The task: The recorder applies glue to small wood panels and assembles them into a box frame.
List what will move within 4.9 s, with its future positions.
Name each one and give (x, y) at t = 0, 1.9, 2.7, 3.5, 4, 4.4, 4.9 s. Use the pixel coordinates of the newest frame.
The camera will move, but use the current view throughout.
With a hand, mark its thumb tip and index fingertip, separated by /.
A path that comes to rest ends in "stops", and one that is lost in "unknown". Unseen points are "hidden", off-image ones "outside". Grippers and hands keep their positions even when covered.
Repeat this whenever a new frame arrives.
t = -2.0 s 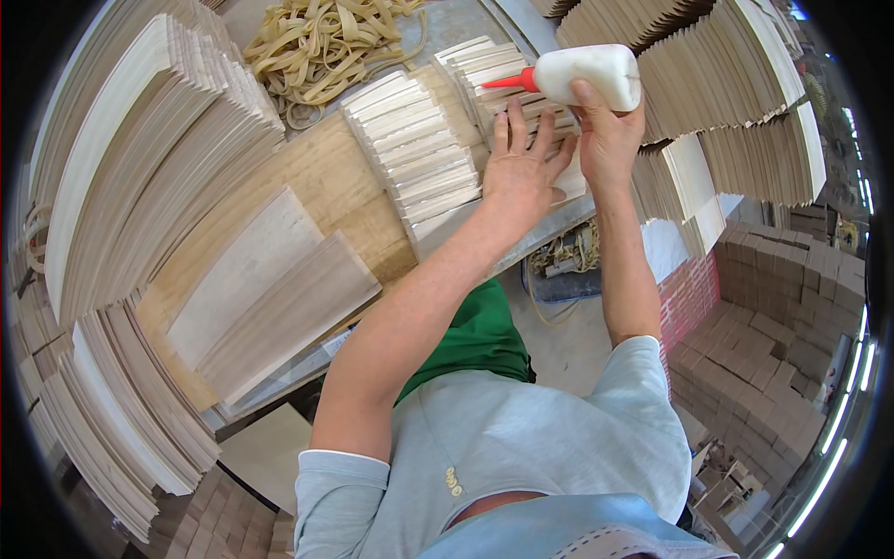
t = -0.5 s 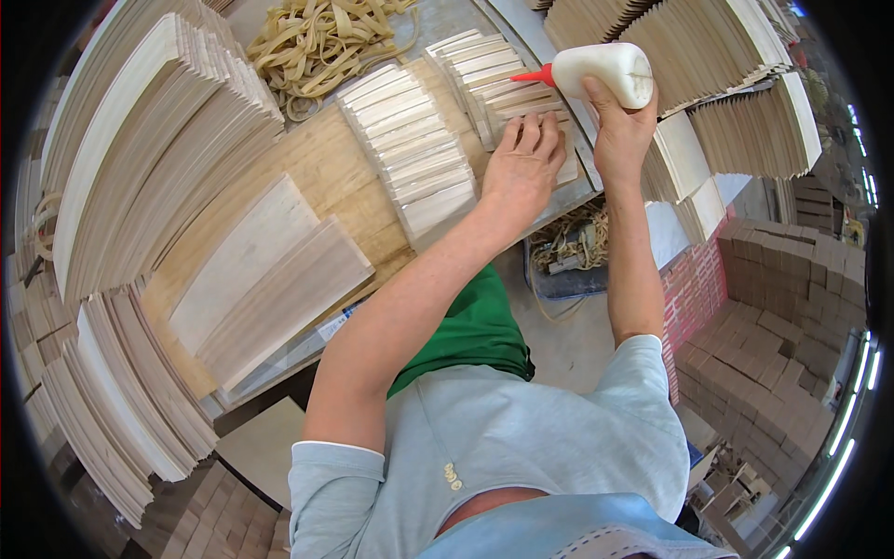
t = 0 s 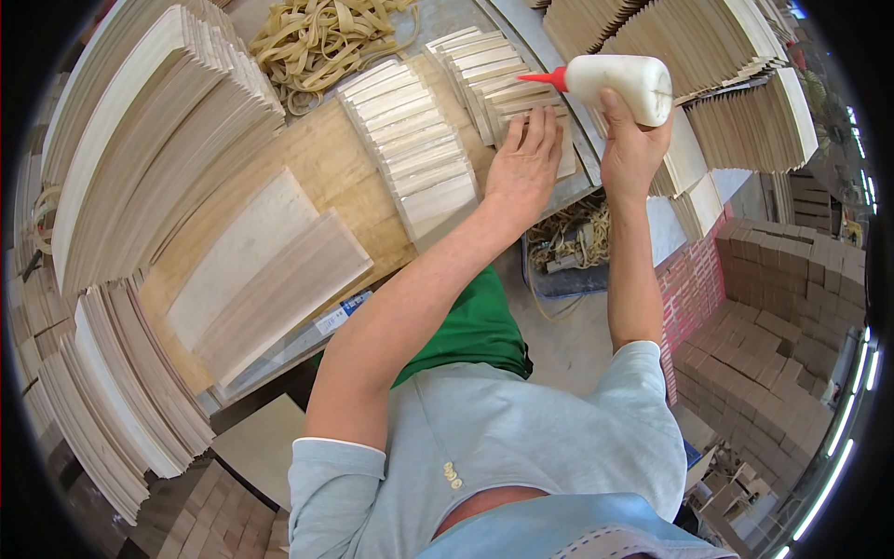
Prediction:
white glue bottle with red nozzle: (610, 85) (599, 93) (608, 114) (637, 124) (609, 129) (635, 131) (667, 144)
left hand: (546, 165)/(555, 126) (547, 166)/(555, 130) (547, 173)/(556, 136) (545, 179)/(556, 144) stops
right hand: (600, 89)/(633, 72) (597, 100)/(617, 81) (613, 119)/(629, 99) (622, 128)/(660, 113) (610, 137)/(630, 115) (621, 138)/(654, 119) (663, 146)/(689, 124)

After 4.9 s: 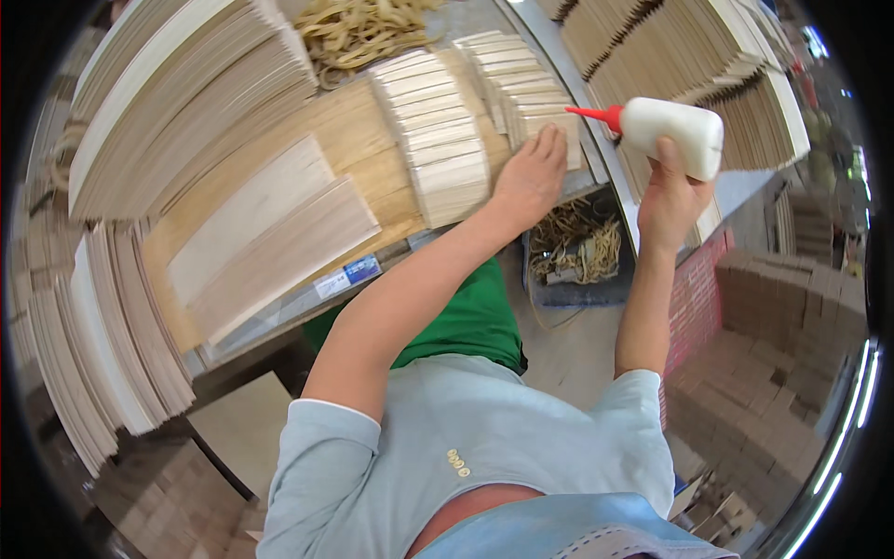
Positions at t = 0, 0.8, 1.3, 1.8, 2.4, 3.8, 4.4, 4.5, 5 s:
white glue bottle with red nozzle: (664, 134) (368, 60) (348, 96) (327, 108) stops
stack of long pinkish wood panels: (278, 257) (278, 257) (278, 257) (278, 257) (278, 257) (265, 268) stops
left hand: (549, 176)/(559, 144) (311, 352)/(303, 336) (381, 361)/(379, 358) (388, 374)/(386, 371) (332, 393)/(332, 392) (239, 323)/(187, 288) stops
right hand: (660, 135)/(685, 119) (352, 45)/(368, 41) (371, 100)/(357, 78) (520, 260)/(527, 258) (506, 282)/(510, 278) (348, 206)/(355, 165) (344, 198)/(345, 161) (346, 197)/(348, 160) (352, 196)/(354, 160)

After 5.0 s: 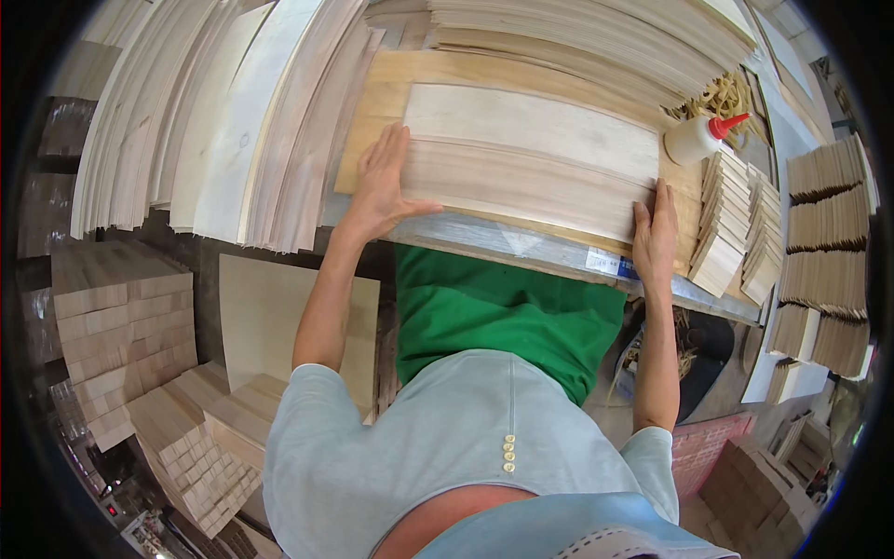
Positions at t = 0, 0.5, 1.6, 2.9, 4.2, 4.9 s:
white glue bottle with red nozzle: (694, 138) (694, 138) (694, 138) (609, 185) (600, 81) (552, 64)
left hand: (435, 207)/(404, 127) (428, 207)/(402, 129) (458, 215)/(435, 127) (618, 206)/(610, 174) (501, 227)/(509, 145) (502, 221)/(508, 145)
right hand: (642, 205)/(661, 182) (653, 206)/(666, 184) (682, 154)/(715, 147) (635, 231)/(640, 175) (597, 80)/(598, 62) (545, 61)/(551, 43)

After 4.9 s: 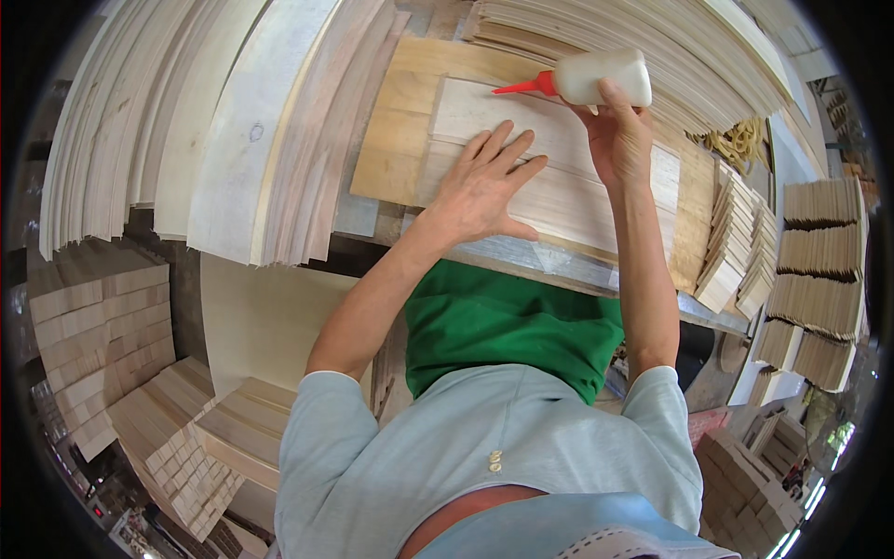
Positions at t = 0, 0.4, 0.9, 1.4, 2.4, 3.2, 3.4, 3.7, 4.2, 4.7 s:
white glue bottle with red nozzle: (595, 78) (568, 60) (533, 50) (518, 47) (699, 136) (738, 175) (654, 132) (543, 100) (511, 99) (530, 106)
left hand: (530, 234)/(544, 158) (530, 235)/(544, 158) (529, 235)/(544, 158) (530, 234)/(545, 158) (518, 230)/(538, 158) (476, 195)/(472, 105) (463, 192)/(441, 102) (461, 189)/(432, 99) unknown
right hand: (604, 82)/(605, 61) (573, 60)/(579, 42) (530, 51)/(542, 31) (519, 48)/(538, 24) (708, 146)/(721, 129) (752, 190)/(752, 169) (674, 153)/(673, 125) (545, 115)/(558, 84) (508, 114)/(526, 81) (523, 121)/(544, 88)

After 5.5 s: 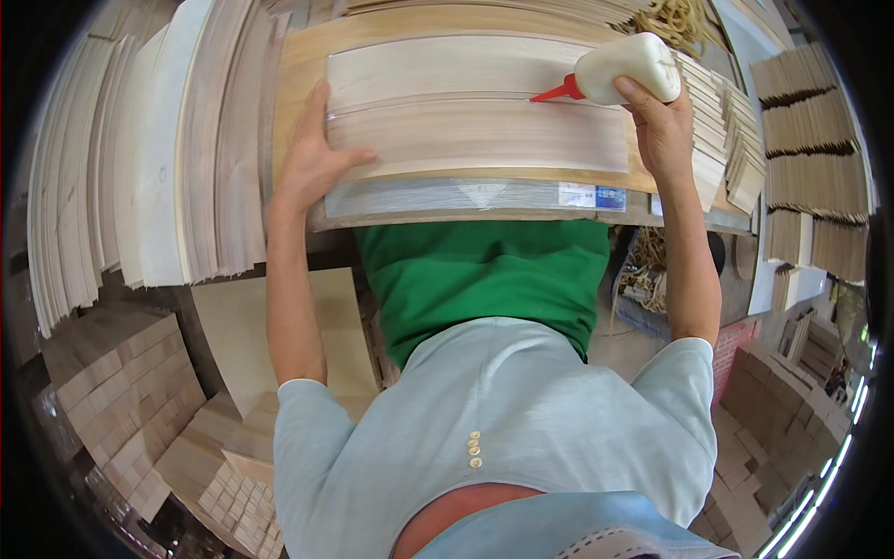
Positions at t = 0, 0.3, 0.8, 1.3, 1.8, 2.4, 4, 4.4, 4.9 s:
white glue bottle with red nozzle: (620, 71) (680, 93) (713, 109) (709, 132) (700, 93) (684, 80) (703, 178) (709, 200) (651, 91)
left hand: (367, 153)/(322, 83) (367, 155)/(326, 85) (368, 156)/(328, 81) (499, 181)/(504, 84) (492, 180)/(504, 84) (489, 178)/(502, 84) unknown
right hand: (621, 81)/(631, 52) (682, 102)/(690, 74) (724, 114)/(723, 93) (726, 142)/(723, 120) (709, 96)/(714, 88) (688, 78)/(694, 74) (712, 178)/(717, 166) (719, 205)/(720, 188) (675, 99)/(662, 70)

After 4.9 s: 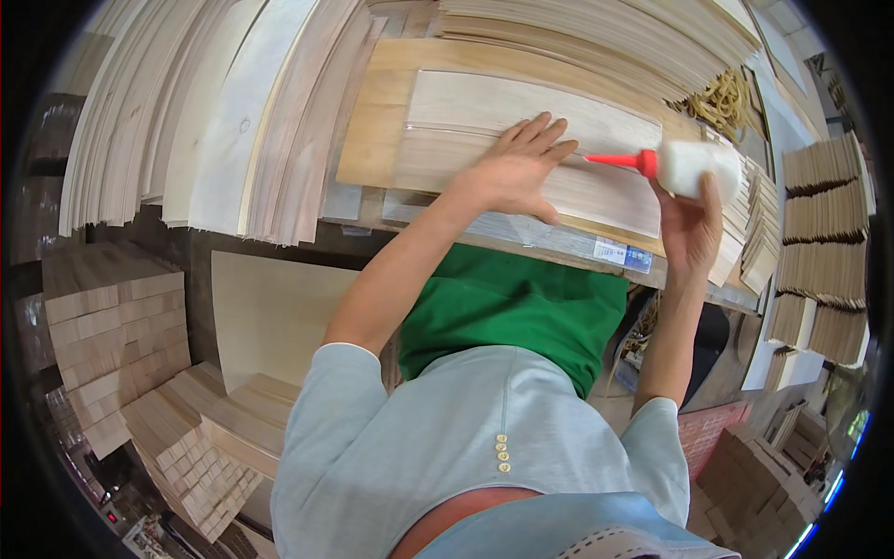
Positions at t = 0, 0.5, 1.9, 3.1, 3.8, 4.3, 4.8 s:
white glue bottle with red nozzle: (691, 169) (501, 53) (358, 81) (414, 20) (717, 93) (692, 134) (705, 132)
right hand: (710, 179)/(704, 152) (547, 48)/(536, 34) (411, 65)/(411, 29) (446, 17)/outside (738, 90)/(719, 73) (699, 141)/(694, 125) (650, 135)/(648, 105)

